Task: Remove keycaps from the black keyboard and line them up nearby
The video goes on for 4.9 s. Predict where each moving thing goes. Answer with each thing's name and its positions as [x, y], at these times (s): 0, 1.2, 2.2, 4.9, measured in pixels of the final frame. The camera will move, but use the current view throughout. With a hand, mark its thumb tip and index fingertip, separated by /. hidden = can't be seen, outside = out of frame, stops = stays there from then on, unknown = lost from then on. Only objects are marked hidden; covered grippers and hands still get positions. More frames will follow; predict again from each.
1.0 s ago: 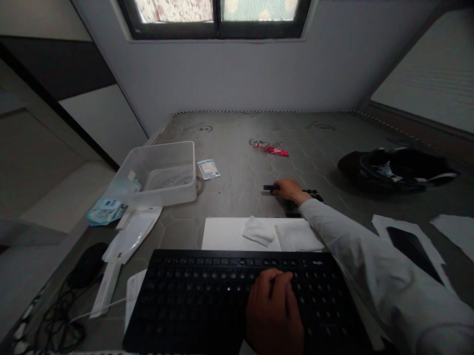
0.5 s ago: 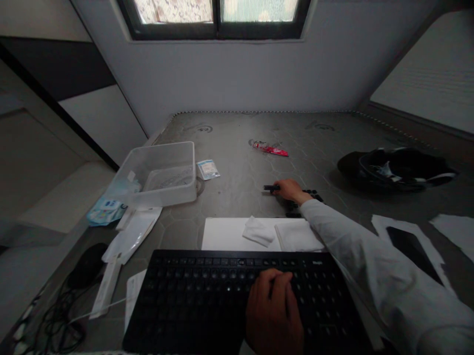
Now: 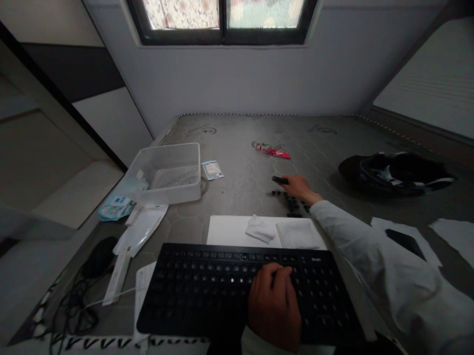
black keycap puller tool: [281, 180] outside hidden hidden
left hand: [281, 278]/[291, 271] [282, 324]/[289, 308] unknown
right hand: [277, 183]/[280, 182] outside unknown

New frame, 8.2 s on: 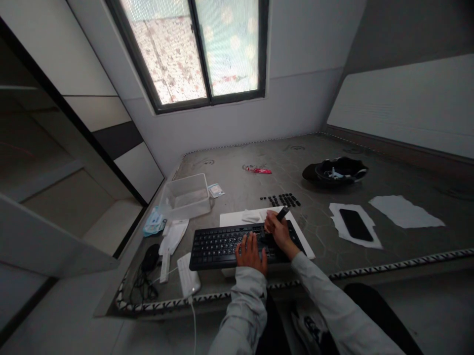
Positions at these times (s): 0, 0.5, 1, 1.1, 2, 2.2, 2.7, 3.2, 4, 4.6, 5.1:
black keycap puller tool: [281, 215] [275, 238] [274, 239] [273, 239] [273, 244] [272, 243] [267, 247] [272, 193] [264, 196] stops
left hand: [263, 249]/[256, 234] [262, 249]/[255, 234] [262, 249]/[257, 235] [261, 249]/[257, 235] [257, 248]/[259, 242] [257, 248]/[258, 242] [256, 251]/[259, 243] [255, 248]/[257, 242] [253, 249]/[257, 245] stops
right hand: [268, 212]/[272, 223] [271, 244]/[273, 238] [274, 245]/[271, 238] [273, 246]/[272, 239] [269, 249]/[266, 242] [269, 247]/[266, 242] [275, 246]/[262, 243] [271, 196]/[272, 195] [266, 199]/[266, 197] stops

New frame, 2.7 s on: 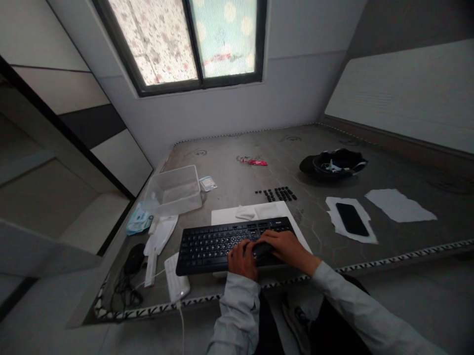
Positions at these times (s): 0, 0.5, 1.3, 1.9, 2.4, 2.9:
black keycap puller tool: [262, 248] [268, 187] [259, 190] [257, 191] [258, 190] [267, 183]
right hand: [271, 248]/[257, 244] [267, 191]/[268, 189] [261, 193]/[261, 191] [261, 195]/[262, 193] [261, 195]/[261, 193] [268, 186]/[266, 186]

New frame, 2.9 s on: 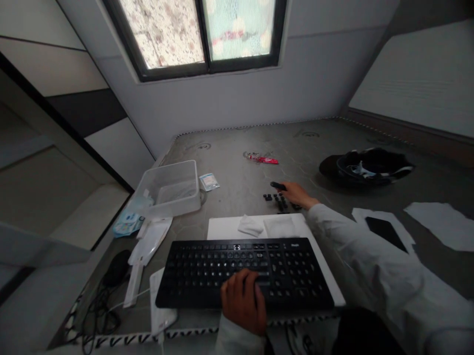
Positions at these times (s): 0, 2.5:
left hand: [252, 285]/[257, 276] [247, 294]/[250, 283]

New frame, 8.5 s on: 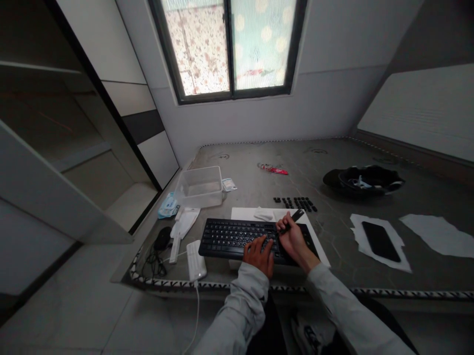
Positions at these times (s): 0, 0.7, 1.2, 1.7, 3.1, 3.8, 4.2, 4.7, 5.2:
black keycap puller tool: [295, 217] [285, 212] [286, 224] [281, 231] [281, 234] [282, 233] [280, 235] [287, 235] [282, 238]
right hand: [289, 211]/[288, 224] [277, 210]/[277, 223] [274, 220]/[274, 232] [271, 225]/[274, 236] [277, 237]/[274, 234] [280, 236]/[275, 232] [285, 239]/[276, 231] [283, 235]/[280, 232] [287, 241]/[278, 234]

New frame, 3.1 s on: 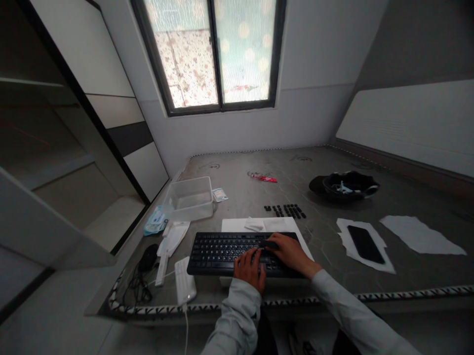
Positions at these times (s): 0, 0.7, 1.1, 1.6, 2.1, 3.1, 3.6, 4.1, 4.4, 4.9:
black keycap puller tool: [271, 245] [272, 244] [271, 246] [277, 246] [272, 249] [276, 240] [273, 250] [273, 249] [279, 226] [281, 204]
right hand: [268, 248]/[264, 245] [270, 247]/[265, 243] [275, 250]/[267, 242] [273, 246]/[270, 243] [278, 251]/[269, 245] [274, 243]/[266, 237] [280, 255]/[266, 243] [274, 252]/[267, 248] [279, 229]/[275, 224] [281, 207]/[280, 206]

